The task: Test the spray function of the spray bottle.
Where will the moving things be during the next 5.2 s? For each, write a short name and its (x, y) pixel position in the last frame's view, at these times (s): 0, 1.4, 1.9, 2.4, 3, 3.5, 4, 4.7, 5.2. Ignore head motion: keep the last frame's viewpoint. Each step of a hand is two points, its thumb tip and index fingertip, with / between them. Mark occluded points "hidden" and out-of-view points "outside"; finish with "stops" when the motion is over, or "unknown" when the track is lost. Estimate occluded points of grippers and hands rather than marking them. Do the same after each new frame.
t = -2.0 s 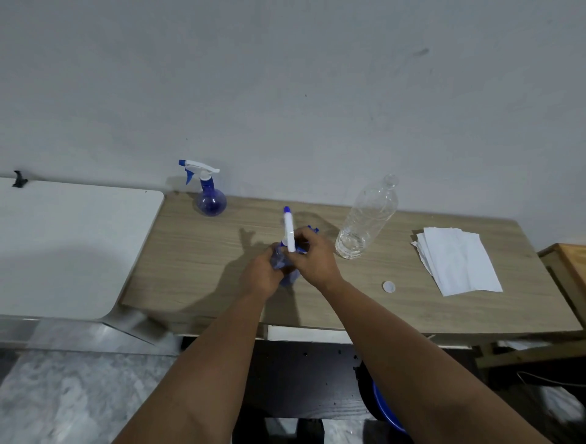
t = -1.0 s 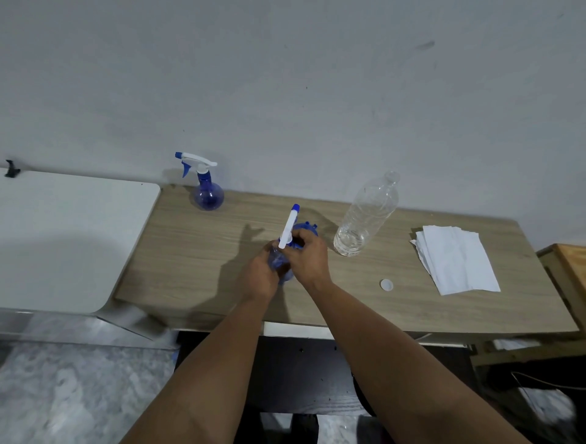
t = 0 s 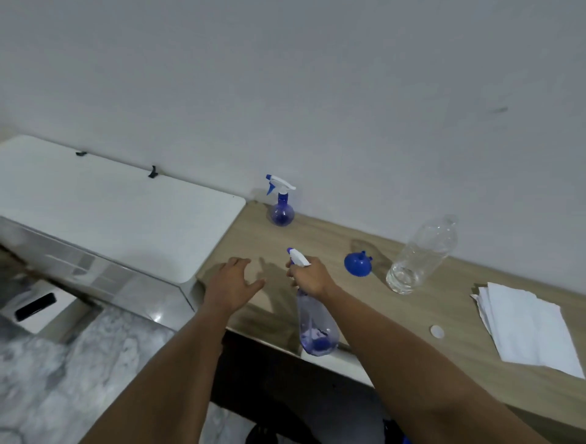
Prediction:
tall blue spray bottle: (314, 317) (314, 329) (299, 264) (316, 210) (313, 213) (301, 214) (310, 211) (313, 214) (313, 216)
left hand: (265, 281)/(250, 262) (256, 274)/(242, 256) (293, 266)/(289, 253) (319, 216)/(303, 206) (307, 220)/(301, 214) unknown
right hand: (292, 270)/(290, 275) (286, 279)/(288, 287) (298, 225)/(302, 230) (317, 184)/(318, 181) (309, 178)/(314, 170) (289, 196)/(294, 191) (309, 191)/(311, 189) (307, 170)/(315, 163) (284, 184)/(285, 181)

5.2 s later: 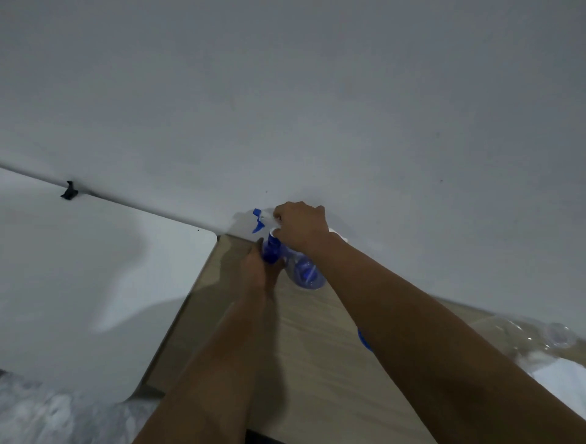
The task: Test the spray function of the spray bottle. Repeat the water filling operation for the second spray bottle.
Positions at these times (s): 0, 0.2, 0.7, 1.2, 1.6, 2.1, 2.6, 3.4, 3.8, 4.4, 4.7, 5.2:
round blue spray bottle: (272, 250) (274, 254) (268, 248) (335, 310) (399, 380) (379, 398) (372, 393) (367, 391) (366, 391) (367, 388) (370, 383) (360, 388)
white and blue trigger nozzle: (270, 219) (267, 219) (258, 206) (335, 265) (414, 341) (395, 375) (388, 366) (382, 366) (383, 366) (379, 345) (441, 316) (407, 390)
right hand: (279, 230)/(281, 224) (281, 226)/(278, 219) (279, 217)/(273, 206) (360, 296)/(361, 282) (427, 390)/(436, 377) (409, 418)/(409, 395) (395, 402)/(404, 386) (391, 402)/(399, 378) (390, 402)/(395, 378) (397, 389)/(398, 370) (452, 367)/(450, 358) (425, 426)/(433, 442)

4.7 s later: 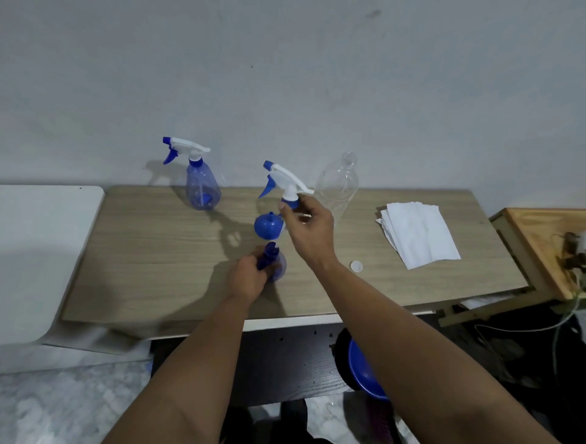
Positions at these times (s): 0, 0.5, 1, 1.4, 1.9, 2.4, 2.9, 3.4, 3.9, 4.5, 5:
round blue spray bottle: (272, 264) (264, 269) (263, 269) (261, 264) (261, 266) (264, 267) (263, 275) (267, 274) (273, 269) (273, 268) (268, 266)
white and blue trigger nozzle: (287, 182) (297, 257) stops
blue plastic funnel: (268, 225) (268, 225) (268, 225) (263, 226) (263, 229) (260, 216) (259, 243) (268, 240) stops
large clear plastic bottle: (336, 189) (336, 189) (336, 189) (336, 189) (336, 189) (336, 189) (336, 189) (336, 189) (334, 199) (346, 185) (332, 234)
left hand: (276, 263)/(270, 260) (268, 269)/(262, 266) (270, 270)/(263, 261) (271, 262)/(259, 269) (266, 267)/(257, 258) (270, 268)/(264, 269) (266, 270)/(263, 271) (271, 273)/(265, 275) (279, 266)/(272, 269) (278, 267)/(270, 269) (275, 262)/(266, 265)
right hand: (283, 207)/(286, 204) (303, 270)/(309, 277) (309, 262)/(310, 251) (269, 227)/(262, 208) (265, 236)/(261, 211) (251, 221)/(270, 203) (263, 268)/(274, 252) (278, 232)/(288, 205) (317, 196)/(352, 171) (330, 180)/(356, 158) (314, 243)/(311, 203)

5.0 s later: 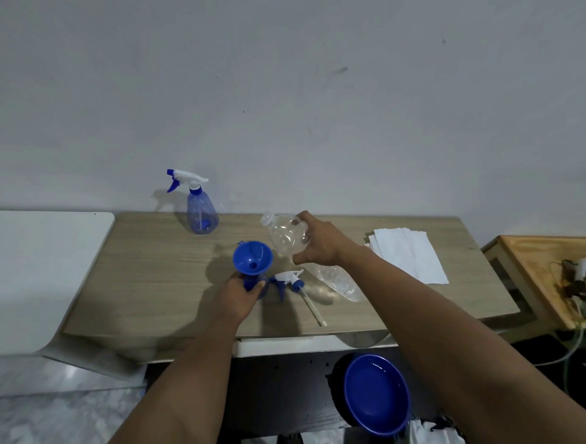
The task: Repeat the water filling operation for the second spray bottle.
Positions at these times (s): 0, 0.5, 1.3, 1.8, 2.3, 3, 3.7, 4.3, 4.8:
large clear plastic bottle: (311, 254) (313, 262) (319, 260) (323, 259) (324, 260) (326, 260) (326, 261) (328, 262) (320, 265)
right hand: (295, 262)/(294, 225) (296, 272)/(294, 234) (300, 275)/(293, 238) (303, 275)/(295, 238) (304, 276)/(296, 238) (306, 278)/(298, 240) (306, 279)/(298, 242) (306, 278)/(299, 241) (296, 267)/(300, 232)

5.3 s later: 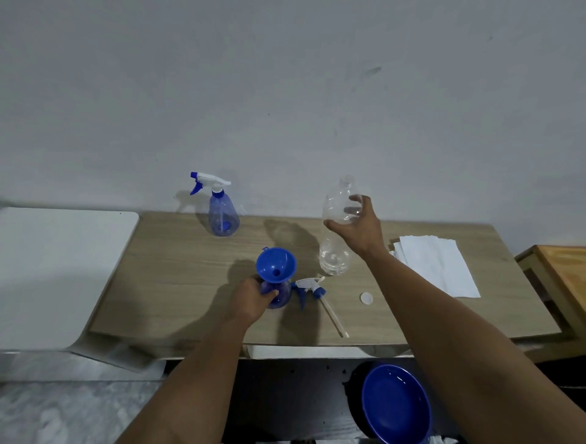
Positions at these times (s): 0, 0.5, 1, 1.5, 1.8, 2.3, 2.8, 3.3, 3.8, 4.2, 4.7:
round blue spray bottle: (277, 292) (276, 292) (277, 292) (277, 293) (274, 290) (266, 287) (265, 284) (267, 289) (273, 296) (273, 297) (278, 297)
white and blue trigger nozzle: (309, 286) (309, 286) (309, 286) (309, 286) (309, 286) (309, 286) (309, 286) (309, 286) (303, 288) (285, 233) (271, 228)
blue plastic funnel: (276, 265) (276, 265) (276, 265) (268, 264) (283, 235) (281, 252) (281, 255) (286, 262) stops
left hand: (275, 293)/(271, 286) (275, 294)/(272, 284) (274, 294)/(270, 287) (274, 294)/(271, 287) (271, 290)/(274, 286) (265, 294)/(256, 292) (266, 288)/(262, 284) (265, 293)/(265, 279) (271, 303)/(273, 288) (275, 303)/(275, 293) (278, 301)/(277, 293)
right hand: (325, 222)/(349, 199) (316, 236)/(349, 208) (308, 257)/(306, 252) (263, 285)/(279, 257) (270, 245)/(280, 217) (272, 266)/(297, 252) (271, 267)/(295, 254) (306, 277)/(305, 270) (314, 294)/(322, 291) (291, 249)/(296, 243) (272, 244)/(281, 232)

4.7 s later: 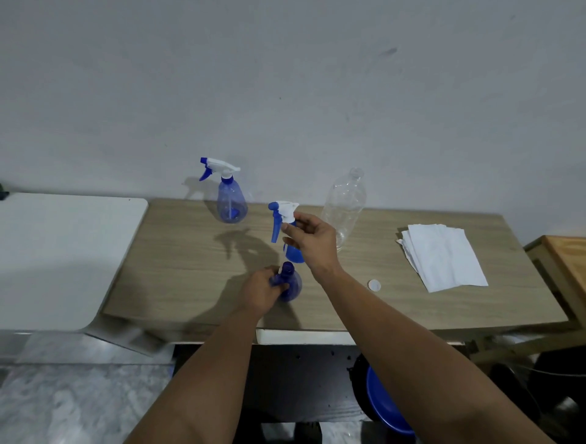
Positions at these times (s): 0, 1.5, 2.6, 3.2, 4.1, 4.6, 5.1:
round blue spray bottle: (287, 282) (287, 289) (286, 288) (287, 288) (286, 288) (286, 288) (271, 272)
white and blue trigger nozzle: (285, 211) (289, 263) (284, 261) (282, 260) (284, 259) (282, 260) (273, 238)
left hand: (287, 286)/(286, 278) (279, 289)/(280, 285) (279, 284)/(279, 289) (281, 282)/(278, 289) (282, 283)/(278, 289) (281, 286)/(281, 289) (276, 282)/(274, 270)
right hand: (284, 229)/(292, 218) (286, 277)/(293, 267) (282, 277)/(294, 267) (285, 278)/(287, 258) (283, 274)/(284, 266) (281, 275)/(283, 269) (258, 243)/(270, 244)

